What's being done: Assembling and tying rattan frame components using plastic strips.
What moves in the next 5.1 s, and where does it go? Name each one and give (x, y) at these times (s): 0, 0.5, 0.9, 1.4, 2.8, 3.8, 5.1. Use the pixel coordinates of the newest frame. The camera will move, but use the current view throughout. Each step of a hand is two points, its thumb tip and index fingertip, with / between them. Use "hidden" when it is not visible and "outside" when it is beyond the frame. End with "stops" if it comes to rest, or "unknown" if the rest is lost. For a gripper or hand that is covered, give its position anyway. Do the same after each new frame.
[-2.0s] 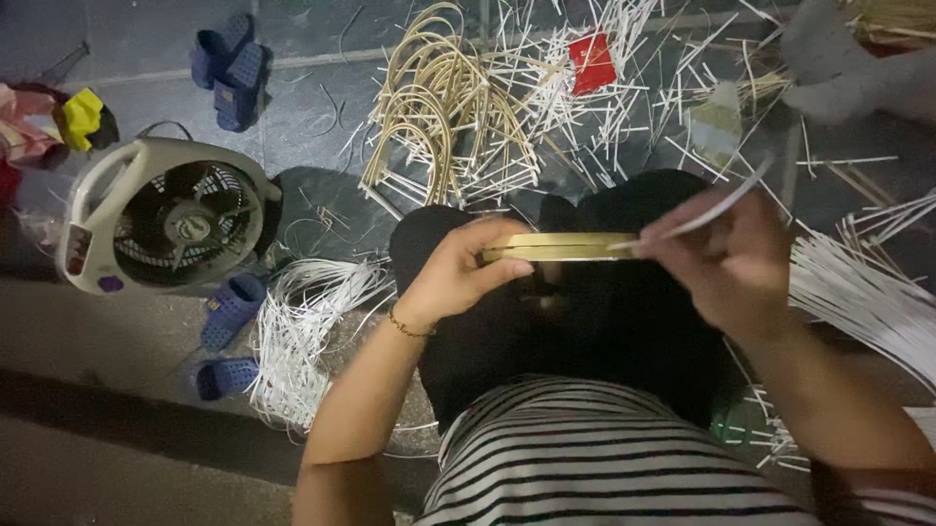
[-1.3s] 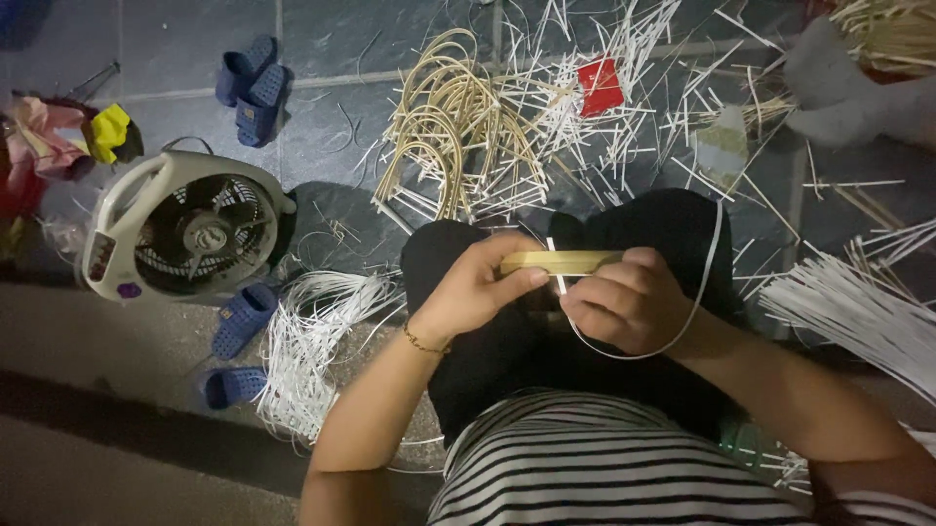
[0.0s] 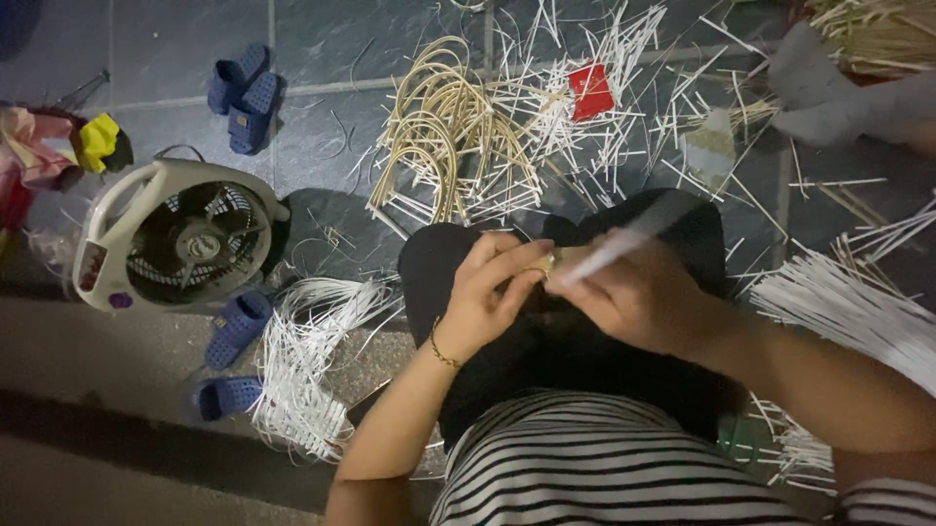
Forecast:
U-shaped rattan frame with white crossbars: (547, 264) (579, 270) (544, 261) (562, 276) (562, 277) (551, 275) (567, 283)
white plastic tying strip: (622, 245) (547, 232) (551, 261) (640, 288) (638, 331) (630, 352) (589, 292)
left hand: (542, 276)/(544, 245) (550, 291)/(552, 259) (539, 277)/(555, 254) (547, 294)/(556, 263) (547, 297)/(552, 270) (553, 295)/(559, 271) (560, 311)/(554, 275)
right hand: (556, 294)/(556, 273) (554, 251)/(564, 254) (556, 295)/(546, 296) (554, 260)/(569, 251) (564, 273)/(573, 264) (576, 315)/(574, 307) (561, 232)/(580, 238)

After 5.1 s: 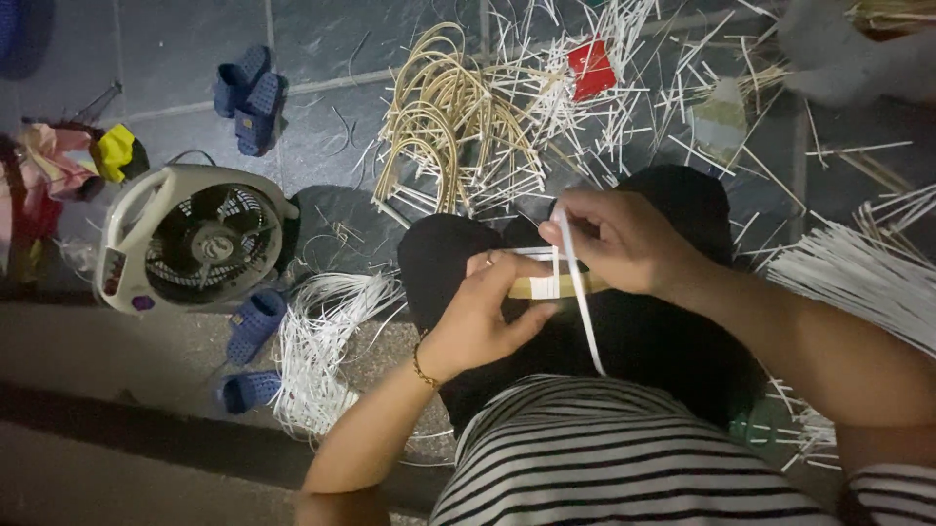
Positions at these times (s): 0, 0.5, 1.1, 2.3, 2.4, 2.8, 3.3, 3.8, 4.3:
white plastic tying strip: (579, 292) (534, 278) (563, 349) (577, 370) (616, 349) (603, 200) (598, 226) (603, 267) (580, 325)
left hand: (550, 312)/(542, 277) (538, 294)/(546, 268) (534, 300)/(523, 261) (533, 294)/(544, 272) (537, 303)/(545, 273) (555, 304)/(555, 260) (544, 290)/(550, 271) (554, 300)/(552, 275) (564, 294)/(539, 261)
right hand: (546, 233)/(568, 237) (601, 251)/(604, 249) (509, 248)/(515, 244) (553, 333)/(557, 317) (577, 285)/(589, 274) (578, 229)/(576, 230) (584, 316)/(577, 310) (586, 251)/(587, 248) (573, 273)/(549, 252)

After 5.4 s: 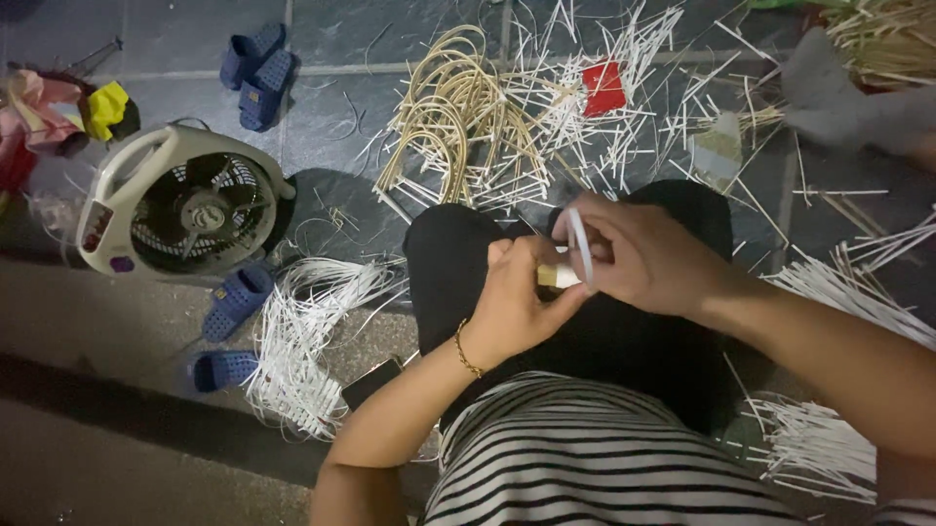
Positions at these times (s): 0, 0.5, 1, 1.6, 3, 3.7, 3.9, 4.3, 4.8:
U-shaped rattan frame with white crossbars: (556, 275) (559, 273) (591, 266) (566, 257) (581, 259) (630, 200) (641, 243) (630, 196) (682, 257)
white plastic tying strip: (581, 245) (577, 231) (578, 319) (642, 292) (635, 301) (503, 182) (509, 192) (519, 210) (563, 221)
left hand: (588, 293)/(553, 256) (585, 286)/(548, 251) (568, 267)/(547, 233) (566, 265)/(551, 229) (546, 271)/(557, 244) (493, 191)/(500, 173) (515, 206)/(517, 192) (511, 215)/(518, 204) (530, 228)/(539, 213)
right hand: (568, 271)/(565, 234) (571, 265)/(567, 236) (580, 307)/(574, 297) (574, 317)/(567, 303) (631, 311)/(631, 310) (566, 241)/(547, 212) (504, 186)/(493, 150) (640, 192)/(642, 190) (571, 222)/(577, 213)

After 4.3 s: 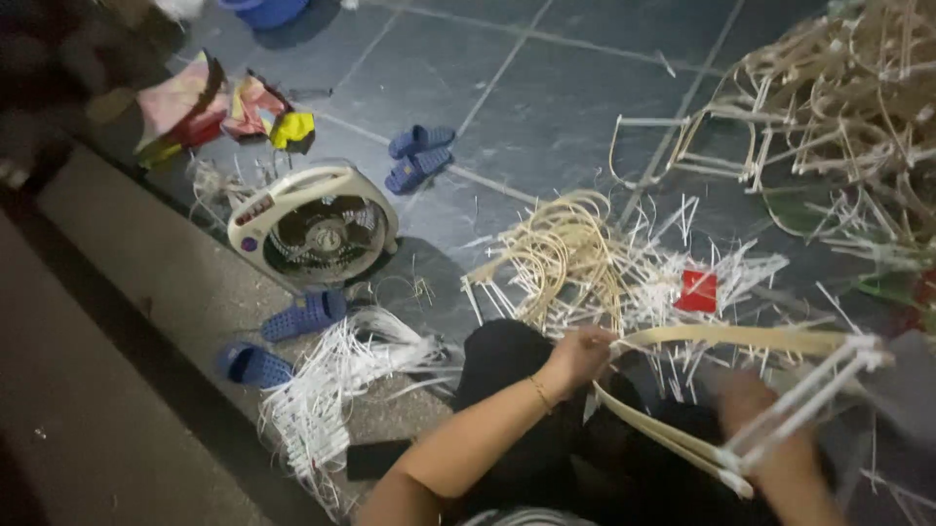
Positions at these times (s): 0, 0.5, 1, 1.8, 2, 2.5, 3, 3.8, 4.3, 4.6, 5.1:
U-shaped rattan frame with white crossbars: (731, 383) (784, 464) (791, 452) (758, 418) (763, 428) (733, 409) (730, 417) (738, 402) (703, 377) (667, 372) (686, 393)
white plastic tying strip: (617, 346) (665, 384) (661, 394) (666, 377) (670, 390) (673, 370) (669, 372) (657, 379) (705, 382) (736, 384) (776, 458)
left hand: (609, 348)/(618, 342) (638, 370)/(649, 360) (651, 376)/(660, 371) (645, 376)/(652, 371) (646, 377)/(654, 371) (630, 366)/(635, 359) (634, 360)/(645, 375) (641, 370)/(653, 385) (653, 386)/(664, 398) (675, 380)/(684, 399) (724, 436)/(723, 449)
right hand: (739, 383)/(740, 382) (685, 384)/(692, 377) (670, 392)/(674, 377) (681, 381)/(684, 370) (677, 374)/(682, 352) (713, 374)/(698, 370) (659, 386)/(654, 379) (668, 388)/(669, 379) (689, 397)/(693, 387) (760, 398)/(764, 405) (802, 473)/(784, 472)

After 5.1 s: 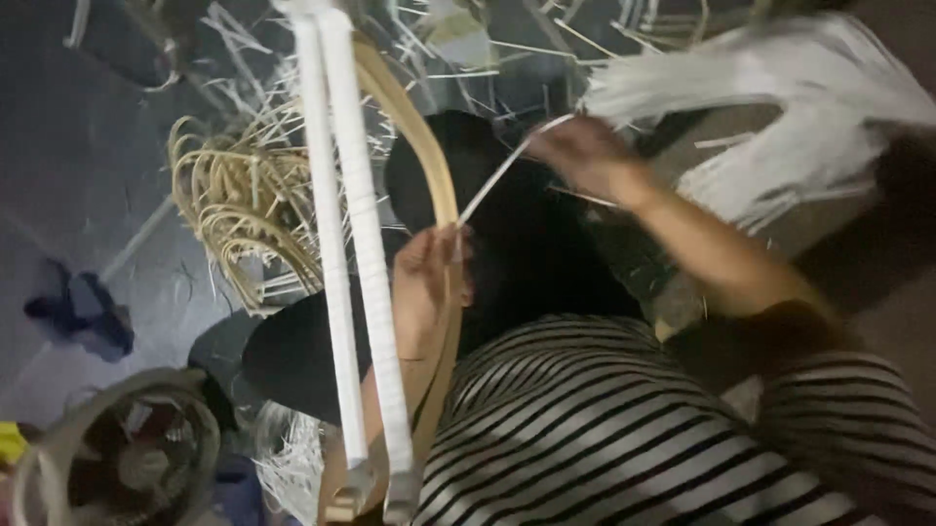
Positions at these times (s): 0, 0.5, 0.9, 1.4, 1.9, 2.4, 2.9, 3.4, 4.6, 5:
U-shaped rattan frame with white crossbars: (392, 248) (368, 219) (334, 208) (366, 186) (359, 262) (401, 290) (348, 208) (364, 120) (293, 222) (275, 309)
white plastic tying strip: (505, 168) (513, 155) (521, 141) (489, 205) (492, 158) stops
left hand: (446, 234)/(462, 236) (458, 241)/(466, 214) (454, 242)/(471, 212) (440, 241)/(456, 216) (336, 314)/(313, 310) (387, 436)/(376, 427) (445, 447)/(443, 450) (426, 478)/(415, 439) (444, 406)/(446, 408) (430, 396)/(438, 401)
right hand: (533, 143)/(531, 151) (649, 273)/(650, 242) (585, 294)/(592, 232) (584, 264)/(600, 233) (643, 224)/(653, 194) (475, 356)/(477, 337) (443, 303)/(446, 296) (417, 241)/(413, 232) (359, 353)/(350, 346) (364, 390)/(346, 385)

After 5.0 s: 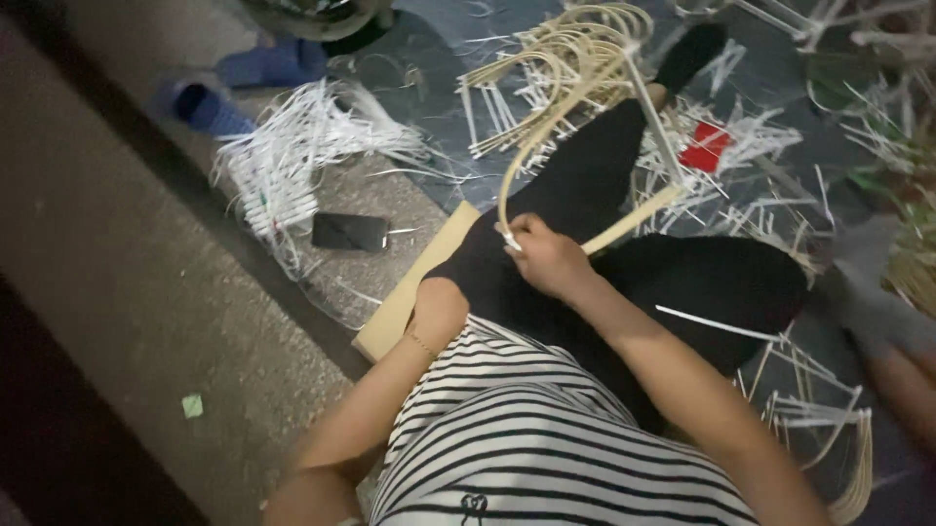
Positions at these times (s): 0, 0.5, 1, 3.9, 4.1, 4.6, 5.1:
U-shaped rattan frame with white crossbars: (592, 158) (595, 182) (550, 185) hidden (567, 138) (717, 195) (730, 223)
paper banknote: hidden hidden (361, 296) (303, 271) (460, 236) (635, 230) (632, 240)
left hand: (457, 300)/(451, 308) (480, 312)/(475, 313) (353, 306)/(352, 305) (281, 286)/(280, 285) (438, 232)/(437, 235) (632, 255)/(630, 203) (597, 209)/(602, 196)
right hand: (507, 251)/(502, 229) (523, 242)/(530, 236) (499, 243)/(501, 238) unknown

